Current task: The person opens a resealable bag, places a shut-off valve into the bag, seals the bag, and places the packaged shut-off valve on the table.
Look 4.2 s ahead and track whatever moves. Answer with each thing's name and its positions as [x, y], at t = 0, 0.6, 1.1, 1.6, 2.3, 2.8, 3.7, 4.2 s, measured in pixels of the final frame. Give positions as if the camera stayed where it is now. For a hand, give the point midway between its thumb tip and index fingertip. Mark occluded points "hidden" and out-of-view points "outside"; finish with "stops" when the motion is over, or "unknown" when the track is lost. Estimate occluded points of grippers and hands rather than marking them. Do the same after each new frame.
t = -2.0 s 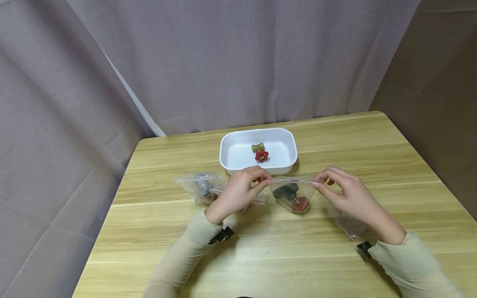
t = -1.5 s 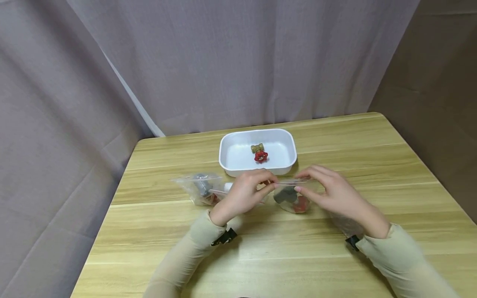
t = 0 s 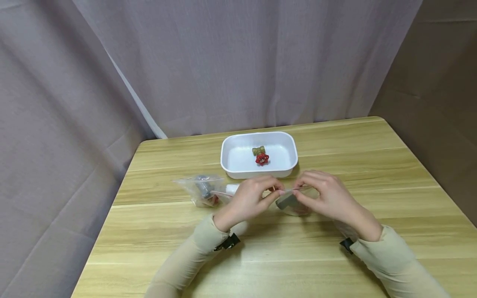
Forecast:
clear zip bag with black valve: [291, 202] [292, 202] [293, 202] [293, 202] [294, 202] [294, 202] [293, 200] [284, 193]
left hand: [290, 191] [289, 191] [289, 191] [289, 190] [288, 189] [286, 189] [282, 186] [273, 177]
right hand: [302, 191] [304, 192] [306, 192] [311, 191] [317, 190] [319, 190] [326, 189] [315, 178]

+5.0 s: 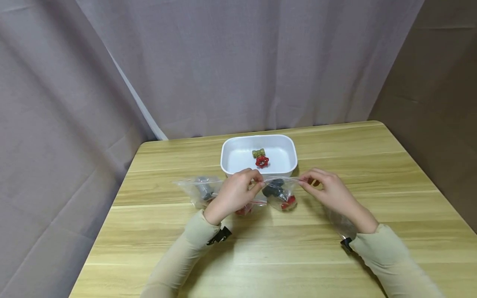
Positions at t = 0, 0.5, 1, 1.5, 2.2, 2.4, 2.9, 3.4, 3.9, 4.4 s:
small clear zip bag: [342, 224] [342, 224] [342, 224] [342, 224] [342, 224] [342, 224] [344, 225] [342, 222] [335, 194] [313, 181]

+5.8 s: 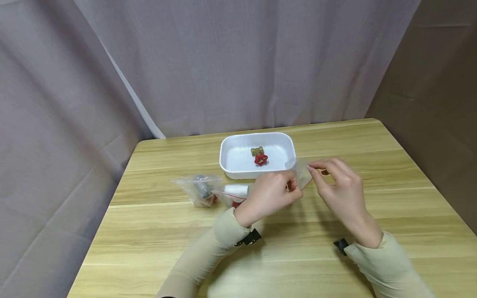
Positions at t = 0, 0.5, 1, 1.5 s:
small clear zip bag: [302, 174] [296, 168] [286, 165] [278, 164]
left hand: [303, 190] [299, 180] [290, 170] [271, 164]
right hand: [318, 167] [313, 169] [305, 171] [298, 154]

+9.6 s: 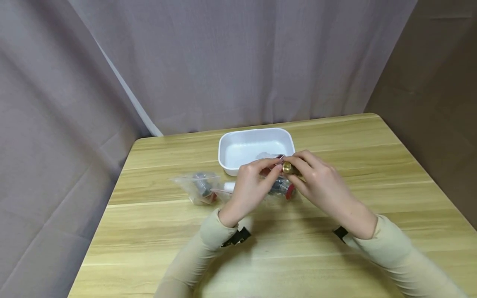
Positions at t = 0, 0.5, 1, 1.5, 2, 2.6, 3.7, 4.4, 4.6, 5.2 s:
small clear zip bag: [271, 161] [279, 176] [285, 185] [289, 186] [294, 187] [296, 191] [298, 209] stops
brass valve with red handwheel: [285, 167] [291, 176] [292, 182] [293, 185] [295, 189] [296, 196] [298, 211] stops
left hand: [289, 163] [292, 167] [295, 172] [297, 174] [302, 177] [302, 182] [301, 201] [300, 201] [300, 202] [295, 202]
right hand: [292, 168] [296, 174] [298, 180] [302, 181] [304, 183] [309, 190] [312, 199] [312, 198] [311, 197] [318, 207]

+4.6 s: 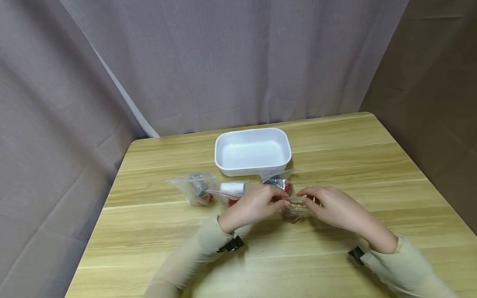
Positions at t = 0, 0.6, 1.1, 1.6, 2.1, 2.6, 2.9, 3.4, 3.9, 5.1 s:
left hand: [295, 201] [291, 201] [290, 201] [289, 202] [289, 203] [291, 206] [291, 207] stops
right hand: [307, 196] [314, 207] [316, 209] [316, 209] [317, 204] [299, 206] [296, 207] [296, 209] [299, 209] [313, 205]

